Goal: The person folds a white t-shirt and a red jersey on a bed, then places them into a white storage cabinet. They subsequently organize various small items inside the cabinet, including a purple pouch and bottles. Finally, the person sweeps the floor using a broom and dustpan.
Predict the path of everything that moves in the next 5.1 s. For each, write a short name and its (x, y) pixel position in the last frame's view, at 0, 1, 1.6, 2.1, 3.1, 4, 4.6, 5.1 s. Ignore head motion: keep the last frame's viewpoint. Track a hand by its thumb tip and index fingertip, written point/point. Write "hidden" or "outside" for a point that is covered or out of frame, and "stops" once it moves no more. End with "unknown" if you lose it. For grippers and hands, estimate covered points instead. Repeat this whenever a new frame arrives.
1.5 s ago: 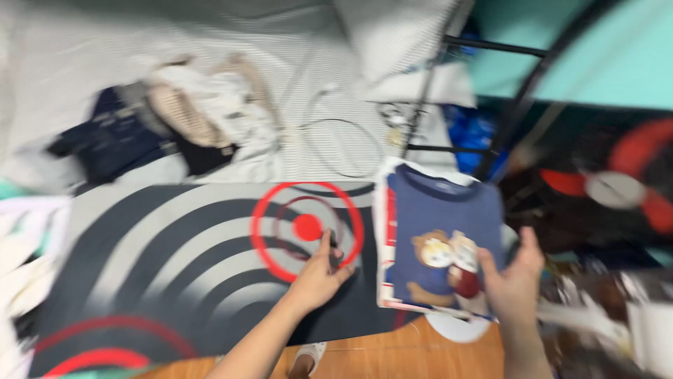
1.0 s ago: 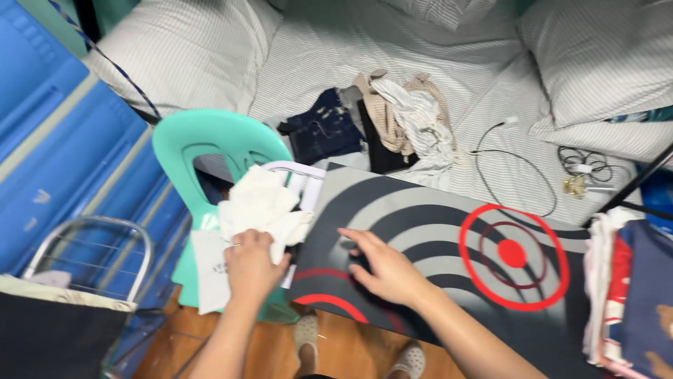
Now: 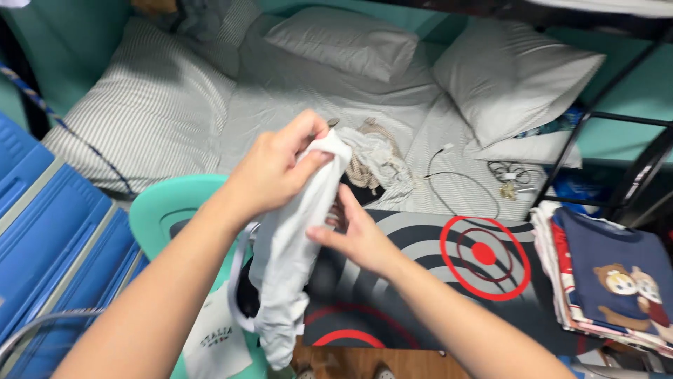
plain white t-shirt: (289, 247) (488, 222) (465, 164) (428, 248) (372, 266) (371, 262) (361, 266) (361, 265)
left hand: (328, 155)/(321, 139) (510, 158)/(518, 133) (337, 83)/(327, 86) (311, 133)/(307, 131) (285, 228)/(274, 230) (280, 218)/(274, 216) (293, 217)/(287, 213) (292, 215)/(292, 213)
right hand: (319, 230)/(319, 195) (505, 164)/(499, 142) (633, 179)/(630, 165) (587, 140)/(579, 129) (474, 258)/(486, 255) (484, 241)/(484, 242) (437, 224)/(440, 224) (505, 334)/(498, 332)

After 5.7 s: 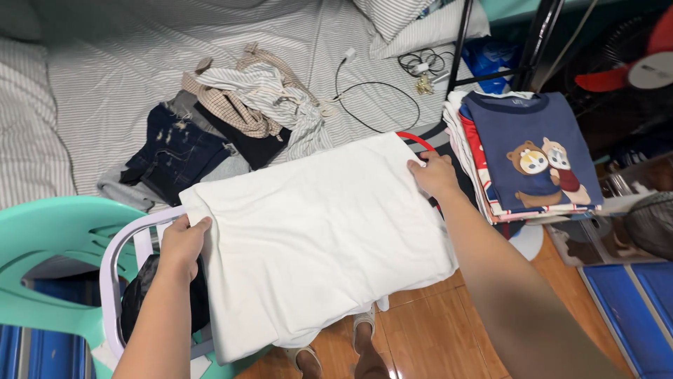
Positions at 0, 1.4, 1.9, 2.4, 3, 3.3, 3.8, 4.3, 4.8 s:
plain white t-shirt: (321, 242) (329, 216) (328, 229) (328, 238) (320, 235) (319, 238) (323, 240) (328, 231) (317, 239)
left hand: (208, 218)/(208, 215) (214, 326)/(208, 318) (208, 343)/(204, 331) (212, 196)/(186, 181) (220, 295)/(211, 290) (219, 304)/(201, 303) (210, 303)/(192, 311) (300, 263)/(277, 242) (358, 252)/(364, 245)
right hand: (410, 166)/(425, 157) (479, 220)/(471, 214) (474, 241)/(471, 233) (385, 130)/(397, 133) (422, 205)/(430, 202) (453, 235)/(465, 228) (459, 254)/(471, 246) (457, 225)/(465, 198) (438, 243)/(433, 239)

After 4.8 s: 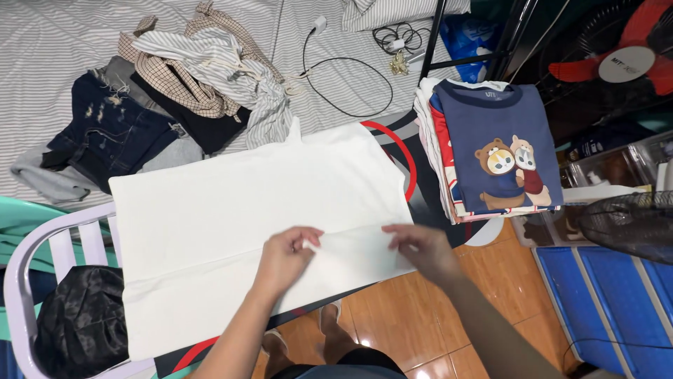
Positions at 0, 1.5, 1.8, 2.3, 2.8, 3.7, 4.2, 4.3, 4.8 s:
plain white t-shirt: (265, 237) (274, 256) (281, 256) (284, 255) (311, 251) (320, 244) (332, 246) (337, 236) (357, 235)
left hand: (310, 253)/(317, 246) (120, 278)/(135, 255) (187, 228)/(186, 209) (256, 224)/(254, 212) (301, 214)/(290, 195) (183, 255)/(158, 273) (281, 232)/(257, 196) (368, 218)/(335, 180) (332, 237)/(320, 209)
right hand: (396, 246)/(391, 242) (410, 201)/(405, 200) (398, 169)/(400, 187) (403, 194)/(403, 194) (407, 187)/(414, 178) (356, 235)/(351, 198) (389, 242)/(372, 217) (409, 224)/(385, 213) (413, 225)/(429, 202)

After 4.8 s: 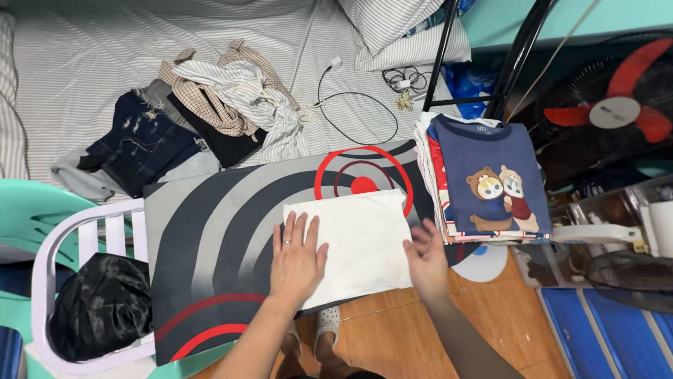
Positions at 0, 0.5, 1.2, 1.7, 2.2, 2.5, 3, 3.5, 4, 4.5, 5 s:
plain white t-shirt: (349, 247) (345, 244) (493, 239) (672, 62) (528, 168) (513, 167) (532, 164) (564, 233) outside outside hidden
navy t-shirt with bear print: (490, 177) (490, 177) (490, 177) (490, 177) (490, 177) (490, 177) (471, 143) (495, 193) outside outside hidden
left hand: (325, 247)/(315, 219) (306, 259)/(284, 225) (401, 267)/(420, 240) (566, 124)/(601, 109) (489, 200)/(488, 184) (491, 207)/(454, 193) (512, 175)/(498, 179) (529, 207)/(529, 192) outside outside unknown
right hand: (405, 241)/(421, 221) (385, 240)/(395, 209) (532, 236)/(480, 217) outside (558, 211)/(554, 199) (545, 211)/(544, 211) (561, 180)/(538, 184) (592, 249)/(562, 240) outside outside unknown

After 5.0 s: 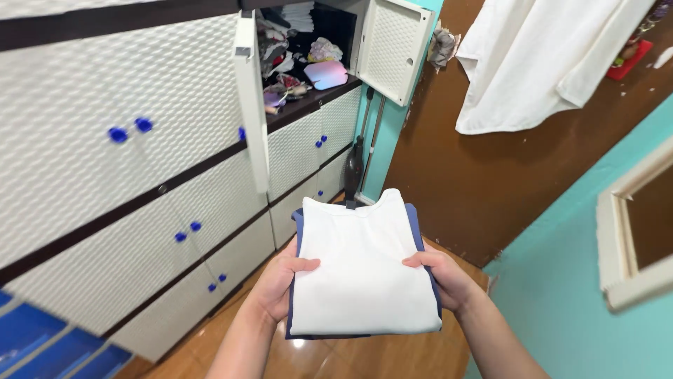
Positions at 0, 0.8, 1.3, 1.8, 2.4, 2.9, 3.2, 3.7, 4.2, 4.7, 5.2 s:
plain white t-shirt: (363, 268) (373, 106) (327, 52) (248, 10) (256, 16) (265, 11) hidden hidden hidden hidden hidden
navy t-shirt with bear print: (298, 247) (332, 114) (305, 68) (258, 35) (269, 31) (286, 8) hidden hidden hidden hidden hidden
left hand: (316, 265)/(319, 225) (337, 90)/(348, 103) (307, 41)/(309, 46) (240, 7)/(236, 7) (259, 15)/(250, 12) (272, 34)/(252, 23) (304, 60)/(283, 42) (317, 179)/(300, 157) outside outside unknown
right hand: (408, 262)/(392, 237) (402, 99)/(387, 93) (341, 43)/(331, 46) (258, 12)/(250, 11) (261, 13)/(253, 2) (293, 49)/(290, 22) (317, 64)/(313, 30) (350, 122)/(325, 91) (374, 272)/(321, 256) outside unknown

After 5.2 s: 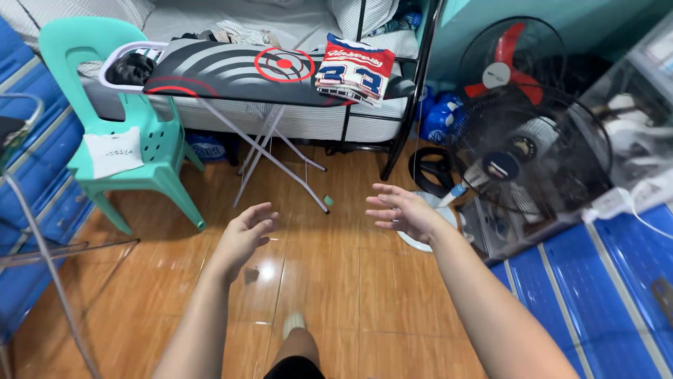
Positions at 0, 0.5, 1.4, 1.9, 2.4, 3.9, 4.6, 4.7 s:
red University 33 jersey: (354, 71) (354, 71) (362, 33) (358, 30) (357, 30) (273, 25) stops
left hand: (267, 223)/(268, 205) (304, 89)/(306, 89) (331, 40)/(334, 46) (330, 34)/(331, 39) (332, 36)/(336, 49) (277, 30)/(269, 22) (339, 27)/(342, 37) (339, 25)/(344, 35)
right hand: (383, 196)/(377, 187) (391, 95)/(387, 99) (385, 56)/(381, 66) (379, 50)/(372, 60) (384, 38)/(378, 46) (339, 47)/(346, 41) (380, 42)/(372, 53) (379, 44)/(371, 54)

